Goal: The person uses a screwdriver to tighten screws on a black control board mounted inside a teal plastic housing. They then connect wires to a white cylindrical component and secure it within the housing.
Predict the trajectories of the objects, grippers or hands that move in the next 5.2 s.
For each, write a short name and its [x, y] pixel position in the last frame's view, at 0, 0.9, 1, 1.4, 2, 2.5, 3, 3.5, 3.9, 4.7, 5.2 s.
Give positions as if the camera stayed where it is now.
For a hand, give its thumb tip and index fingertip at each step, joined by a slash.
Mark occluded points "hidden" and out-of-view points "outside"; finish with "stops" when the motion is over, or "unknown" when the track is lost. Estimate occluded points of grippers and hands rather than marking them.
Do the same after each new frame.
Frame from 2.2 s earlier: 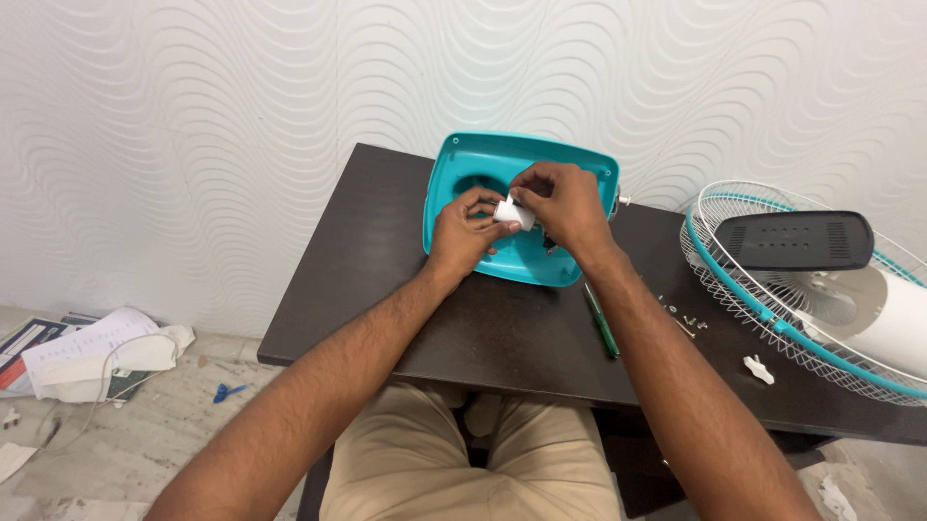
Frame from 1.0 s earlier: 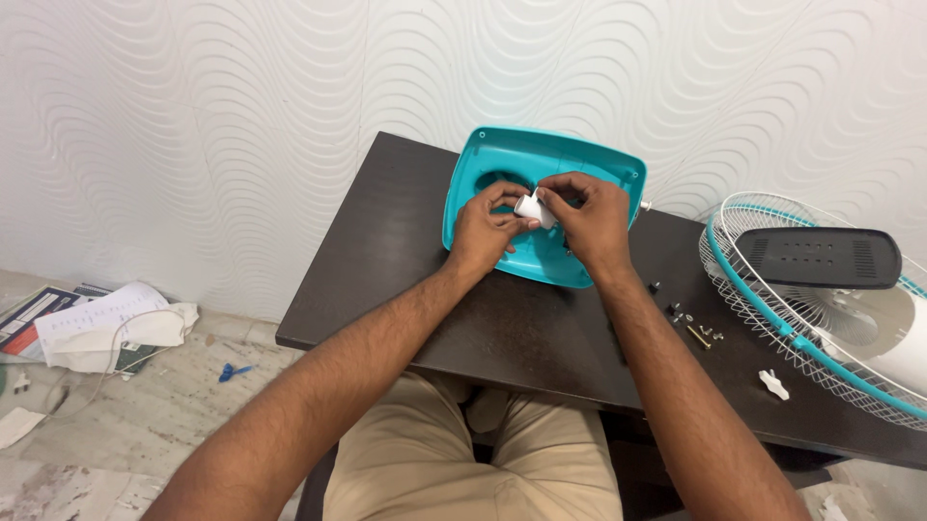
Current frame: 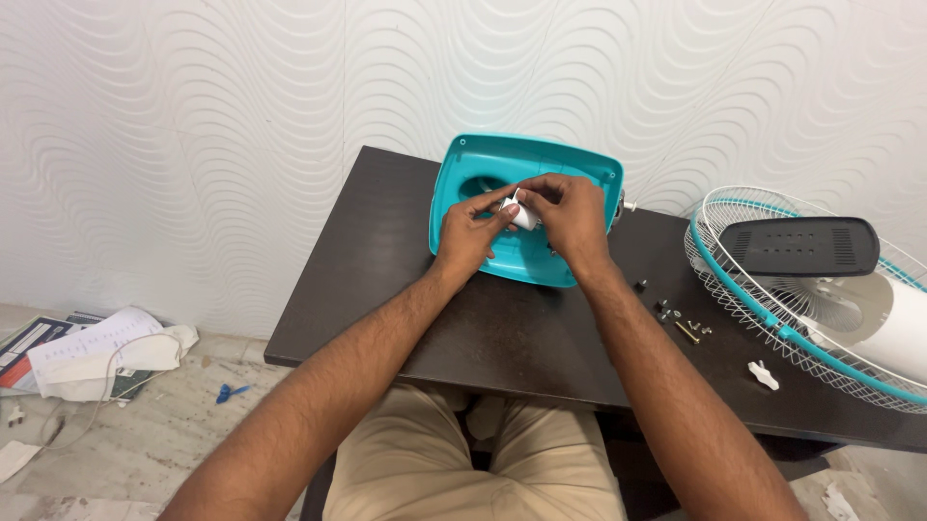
green-handled screwdriver: [607, 325] [607, 325] [607, 325] [607, 325] [612, 317] [557, 233] [555, 238] [559, 232] [568, 236] [544, 179] [524, 183]
right hand: [521, 192]/[521, 186] [522, 191]/[523, 185] [525, 190]/[526, 185] [583, 200]/[586, 194] [620, 336]/[636, 333] [553, 244]/[560, 218] [547, 244]/[553, 223] [550, 239]/[558, 218] [563, 239]/[568, 225] [538, 198]/[540, 173] [524, 194]/[524, 175]

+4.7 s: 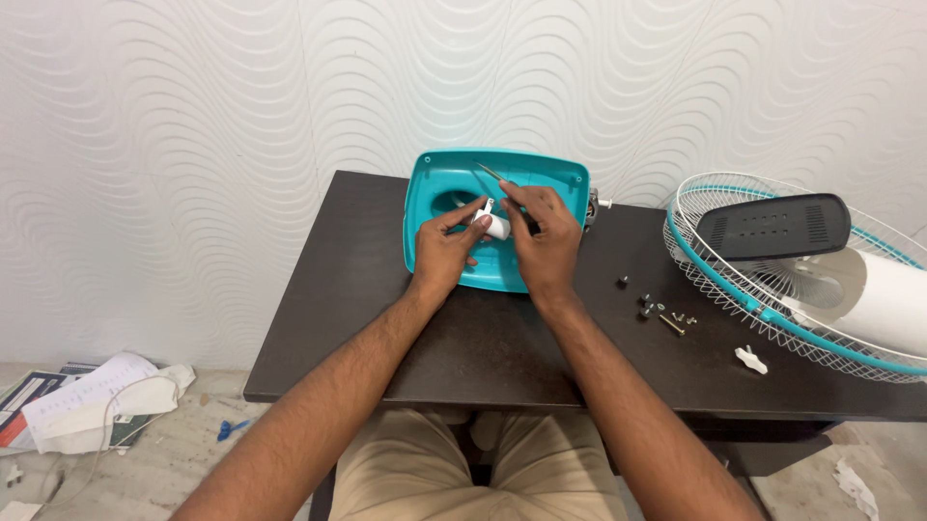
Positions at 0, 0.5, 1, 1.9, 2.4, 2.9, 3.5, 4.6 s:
teal plastic fan base housing: [495, 220] [495, 220] [495, 220] [495, 220] [503, 215] [536, 259] stops
white cylindrical capacitor: [494, 226] [491, 224] [488, 222] [485, 218] [492, 219] [526, 268] [545, 277] [541, 273]
green-handled screwdriver: [507, 185] [489, 191] [490, 189] [490, 191] [501, 190] [541, 237] [551, 242] [554, 240]
left hand: [489, 220]/[486, 198] [489, 218]/[486, 199] [485, 214]/[486, 196] [491, 217]/[483, 194] [461, 165]/[453, 137] [465, 218]/[471, 197] [545, 266]/[537, 239] [542, 257]/[537, 238]
right hand: [506, 204]/[504, 180] [492, 201]/[489, 182] [490, 200]/[489, 184] [492, 203]/[488, 185] [493, 201]/[497, 181] [530, 248]/[529, 234] [542, 256]/[544, 239] [545, 251]/[547, 236]

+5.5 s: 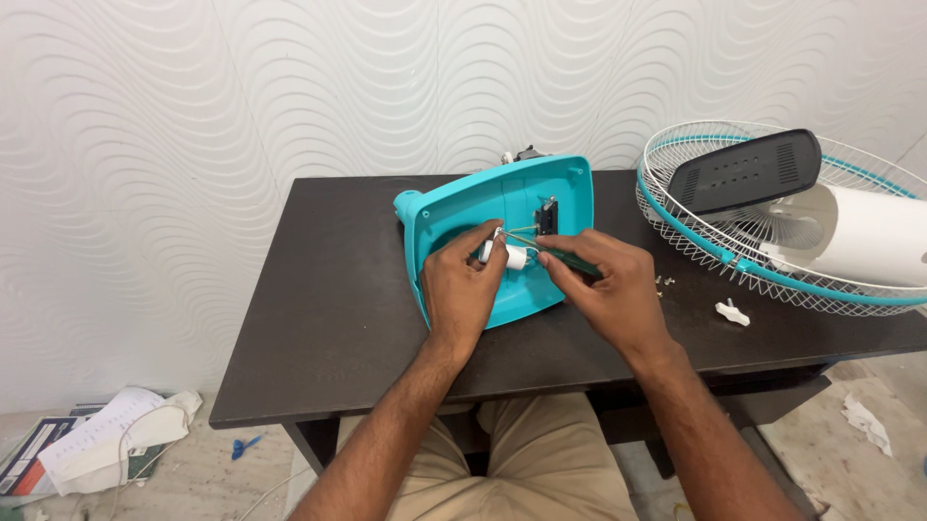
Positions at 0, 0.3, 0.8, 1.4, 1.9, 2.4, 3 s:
green-handled screwdriver: [552, 252] [550, 245] [546, 240] [544, 236] [543, 235] [543, 235] [532, 233]
right hand: [542, 260]/[538, 235] [548, 259]/[540, 234] [546, 262]/[535, 238] [540, 251]/[540, 236] [546, 255]/[541, 233] [539, 251]/[552, 240] [527, 245]/[535, 242]

